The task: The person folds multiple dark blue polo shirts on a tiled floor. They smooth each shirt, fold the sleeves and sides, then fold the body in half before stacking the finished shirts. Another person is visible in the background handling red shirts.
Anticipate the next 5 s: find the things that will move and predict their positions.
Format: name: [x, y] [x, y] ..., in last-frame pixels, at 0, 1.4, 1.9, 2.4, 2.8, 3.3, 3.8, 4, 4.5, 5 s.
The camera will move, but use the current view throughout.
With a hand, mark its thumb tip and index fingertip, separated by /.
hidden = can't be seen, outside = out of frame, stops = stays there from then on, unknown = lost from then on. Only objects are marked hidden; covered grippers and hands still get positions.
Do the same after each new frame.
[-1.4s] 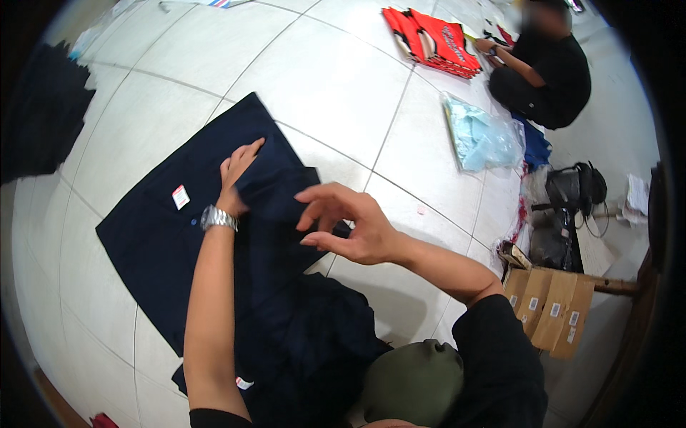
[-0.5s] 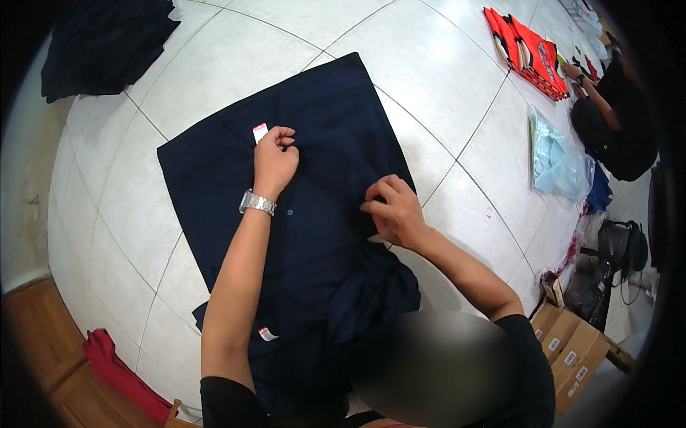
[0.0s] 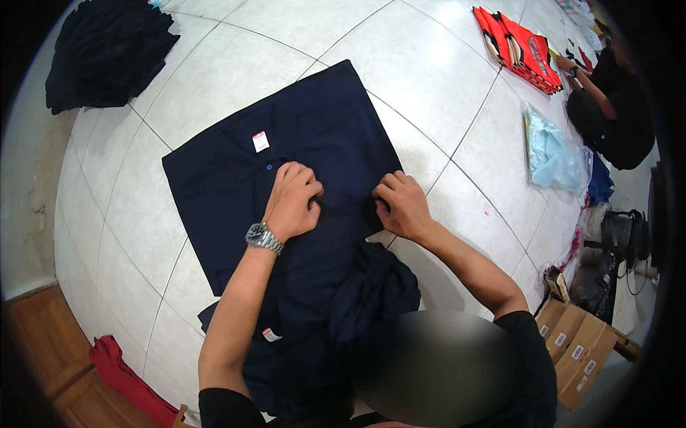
folded navy polo shirts: [284, 177] [280, 185] [294, 153] [353, 142] stops
stack of loose navy polo shirts: [316, 321] [316, 321] [316, 321] [316, 321] [313, 322] [251, 285] [241, 293] [251, 352] [217, 329] [222, 296]
left hand: [314, 202]/[320, 186] [317, 228]/[295, 197] [243, 201]/[218, 179] [200, 343]/[188, 319] [273, 379]/[246, 371] [208, 362]/[213, 365] [235, 356]/[228, 350] [214, 398]/[205, 382] [136, 361]/[141, 347] [241, 344]/[222, 333]
right hand: [383, 205]/[377, 196] [343, 156]/[346, 121] [371, 146]/[371, 113] [441, 168]/[445, 152] [387, 309]/[399, 285] [340, 245]/[354, 219] [328, 258]/[333, 238] [358, 263]/[355, 222] [260, 160]/[272, 138] [326, 227]/[311, 201]

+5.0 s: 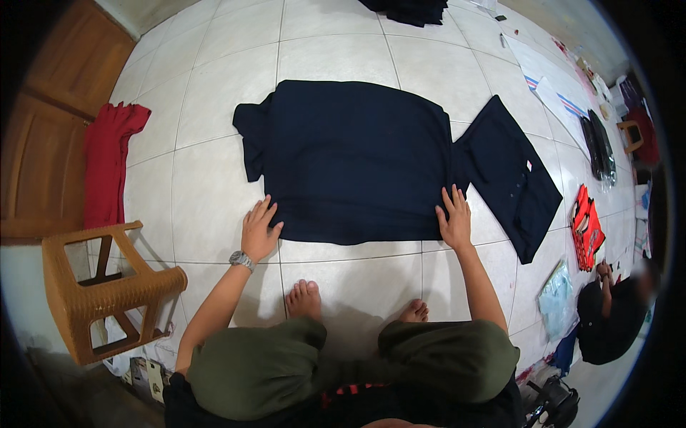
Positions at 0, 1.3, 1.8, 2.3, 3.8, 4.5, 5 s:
stack of loose navy polo shirts: [359, 160] [359, 160] [359, 160] [359, 160] [359, 160] [350, 182] [345, 177]
left hand: [280, 223]/[274, 201] [268, 201]/[269, 186] [310, 206]/[309, 174] [329, 230]/[332, 204] [291, 289]/[287, 290] [256, 223]/[251, 231] [239, 185]/[239, 190]
right hand: [436, 207]/[444, 186] [329, 251]/[318, 236] [350, 285]/[338, 267] [414, 229]/[408, 204] [446, 241]/[448, 238] [436, 226]/[449, 226] [489, 194]/[485, 193]

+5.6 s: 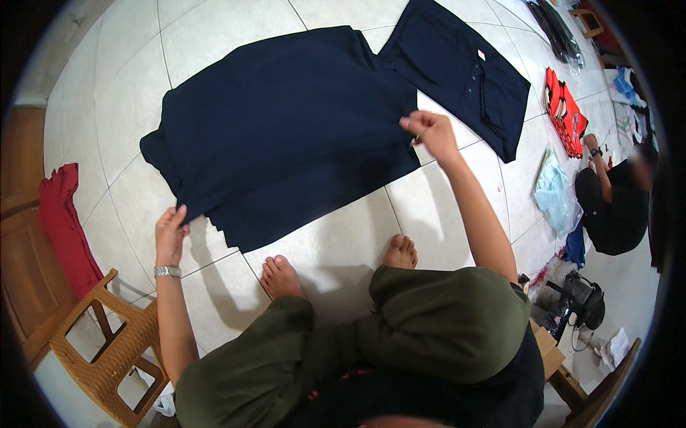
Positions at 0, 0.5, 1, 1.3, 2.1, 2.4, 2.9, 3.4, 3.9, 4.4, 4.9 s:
left hand: [182, 206]/[179, 212] [182, 198]/[177, 208] [216, 201]/[208, 207] [187, 203]/[184, 200] [204, 215]/[193, 224] [177, 199]/[176, 197] [216, 212]/[208, 219] [177, 220]/[169, 219] [178, 222]/[175, 227] [197, 218]/[189, 226] [225, 218]/[218, 226]
right hand: [401, 121]/[405, 123] [405, 135]/[409, 132] [417, 124]/[422, 129] [434, 111]/[435, 116] [397, 143]/[411, 143] [410, 131]/[420, 132] [414, 130]/[424, 134] [434, 106]/[444, 111] [411, 137]/[425, 143] [402, 149]/[408, 141] [417, 134]/[424, 138]

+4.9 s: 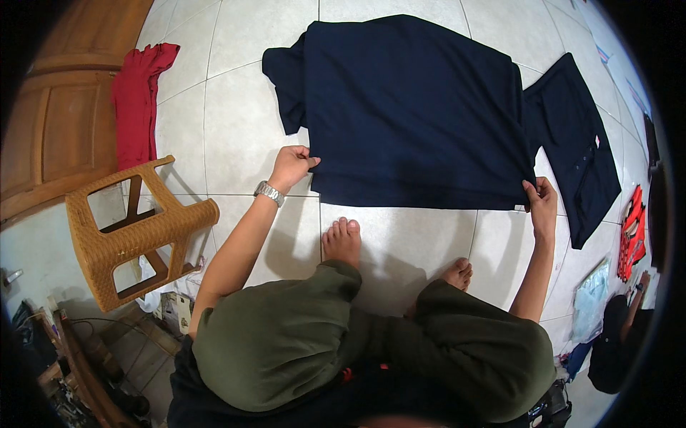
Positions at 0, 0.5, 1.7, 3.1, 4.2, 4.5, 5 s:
stack of loose navy polo shirts: [413, 112] [413, 115] [417, 115] [426, 120] [415, 117] [413, 120] [417, 125]
left hand: [317, 161]/[307, 165] [278, 142]/[270, 141] [291, 160]/[292, 157] [281, 156]/[285, 152] [313, 176]/[307, 179] [323, 185]/[313, 187] [307, 187]/[311, 186]
right hand: [524, 180]/[526, 187] [552, 172]/[552, 170] [495, 186]/[504, 189] [516, 189]/[518, 191] [530, 185]/[536, 192] [526, 186]/[529, 189] [540, 181]/[544, 184]

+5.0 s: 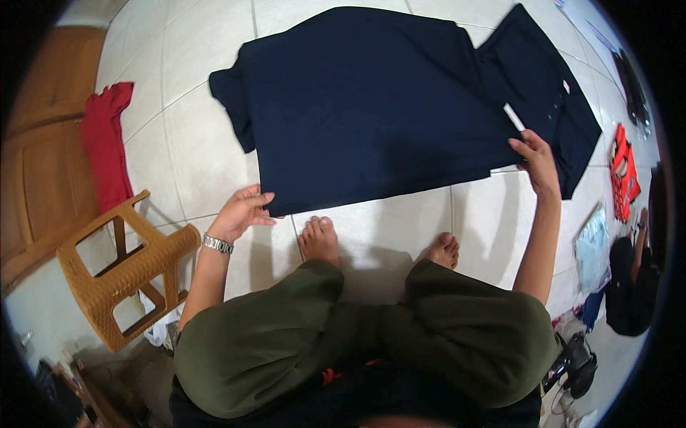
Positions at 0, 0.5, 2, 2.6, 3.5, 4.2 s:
stack of loose navy polo shirts: [367, 109] [375, 116] [377, 119] stops
left hand: [272, 194]/[276, 192] [284, 205]/[284, 200] [284, 206]/[281, 209] [283, 208]/[288, 199] [274, 212]/[279, 205] [272, 208]/[270, 206]
right hand: [511, 139]/[516, 140] [495, 150]/[501, 151] [476, 179]/[490, 185] [479, 175]/[490, 178] [471, 188]/[482, 189] [485, 195]/[489, 194]

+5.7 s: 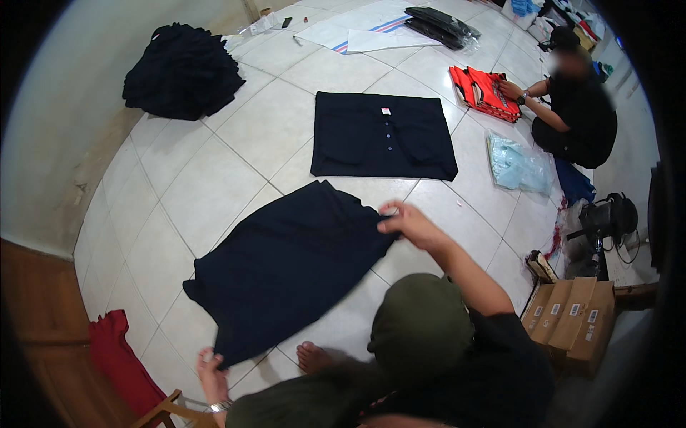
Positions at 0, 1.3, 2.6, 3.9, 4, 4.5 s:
stack of loose navy polo shirts: [289, 267] [124, 242] [251, 238] [290, 276] [290, 276] [298, 264]

